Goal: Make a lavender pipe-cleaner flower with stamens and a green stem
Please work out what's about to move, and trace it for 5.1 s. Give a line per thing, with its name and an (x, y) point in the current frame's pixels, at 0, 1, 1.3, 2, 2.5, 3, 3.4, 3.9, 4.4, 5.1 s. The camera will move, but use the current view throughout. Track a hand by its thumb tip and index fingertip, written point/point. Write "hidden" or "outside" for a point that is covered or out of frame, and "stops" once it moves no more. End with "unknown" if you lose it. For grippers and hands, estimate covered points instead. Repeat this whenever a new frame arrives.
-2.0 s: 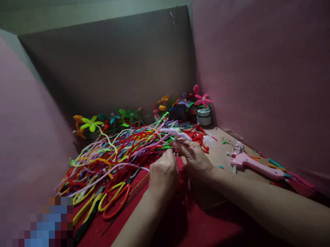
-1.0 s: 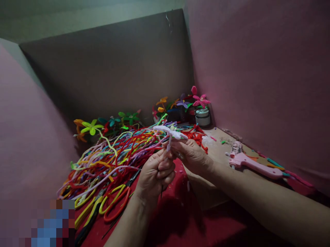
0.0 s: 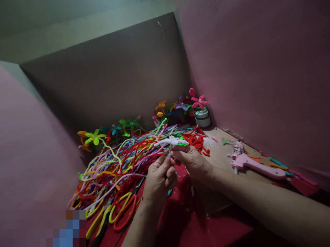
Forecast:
lavender pipe-cleaner flower: (171, 142) (172, 145) (170, 149) (172, 149) (172, 151) (167, 152) (169, 149) (170, 146) stops
left hand: (170, 157)/(173, 163) (173, 162)/(174, 167) (172, 164)/(172, 172) (170, 166)/(174, 175) (169, 168)/(174, 176) (166, 171)/(170, 181) (166, 171)/(169, 182) (168, 167)/(174, 175) (169, 165)/(168, 177) (166, 167)/(171, 175)
right hand: (172, 153)/(172, 159) (173, 154)/(171, 155) (170, 159)/(169, 168) (170, 160)/(165, 163) (169, 163)/(165, 161) (168, 169)/(162, 168) (169, 166)/(165, 168) (169, 160)/(164, 160) (167, 164)/(161, 159) (168, 163)/(166, 166)

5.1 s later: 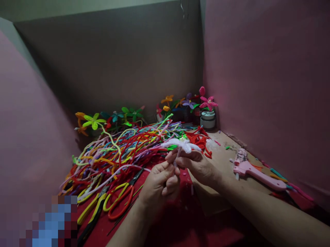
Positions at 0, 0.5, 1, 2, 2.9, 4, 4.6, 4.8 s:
left hand: (173, 164)/(178, 173) (176, 168)/(177, 169) (170, 167)/(174, 167) (174, 165)/(177, 173) (173, 168)/(176, 162) (176, 164)/(177, 175) (176, 168)/(174, 181) (175, 167)/(175, 178)
right hand: (176, 160)/(173, 163) (176, 156)/(173, 156) (174, 163)/(171, 157) (178, 161)/(173, 159) (178, 157)/(174, 156) (178, 159)/(174, 158) (178, 163)/(171, 161) (177, 163)/(170, 158)

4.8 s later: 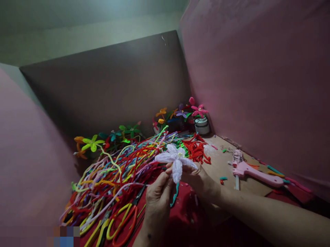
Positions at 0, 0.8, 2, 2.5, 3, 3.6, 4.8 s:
lavender pipe-cleaner flower: (177, 158) (176, 177) (173, 169) (178, 150) (178, 149) (177, 152) (175, 161)
left hand: (175, 179)/(176, 189) (171, 162)/(168, 178) (158, 160)/(163, 171) (167, 164)/(164, 162) (179, 170)/(180, 171) (175, 174)/(179, 175) (176, 183)/(177, 191)
right hand: (175, 174)/(168, 170) (176, 182)/(174, 184) (176, 175)/(178, 181) (180, 161)/(174, 159) (178, 162)/(176, 164) (177, 167)/(174, 168) (176, 180)/(177, 189)

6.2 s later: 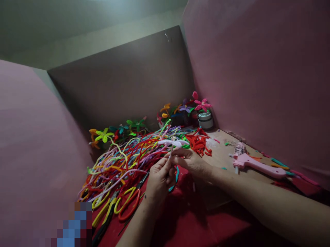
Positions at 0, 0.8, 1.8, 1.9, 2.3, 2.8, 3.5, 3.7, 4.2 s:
left hand: (172, 159)/(175, 158) (173, 163)/(174, 165) (175, 167)/(178, 167) (174, 165)/(178, 167) (173, 159)/(174, 167) (175, 164)/(176, 171) (175, 161)/(176, 169) (175, 165)/(176, 167) (173, 161)/(176, 166)
right hand: (171, 159)/(167, 160) (172, 158)/(173, 165) (172, 157)/(171, 162) (172, 157)/(171, 162) stops

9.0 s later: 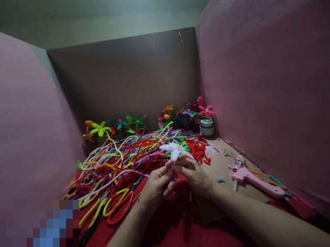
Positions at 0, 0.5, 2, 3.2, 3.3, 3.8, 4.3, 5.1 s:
lavender pipe-cleaner flower: (176, 150) (175, 152) (173, 155) (176, 148) (180, 144) (183, 145) (182, 145) (184, 146)
left hand: (173, 170)/(178, 171) (178, 174)/(177, 183) (160, 159)/(160, 148) (168, 160)/(169, 156) (174, 163)/(173, 157) (178, 166)/(178, 167) (178, 164)/(179, 162) (179, 165)/(179, 169)
right hand: (173, 168)/(169, 168) (173, 169)/(174, 179) (172, 174)/(167, 174) (177, 161)/(172, 165) (179, 158)/(175, 162) (179, 159)/(177, 163) (177, 161)/(171, 162) (179, 160)/(174, 163)

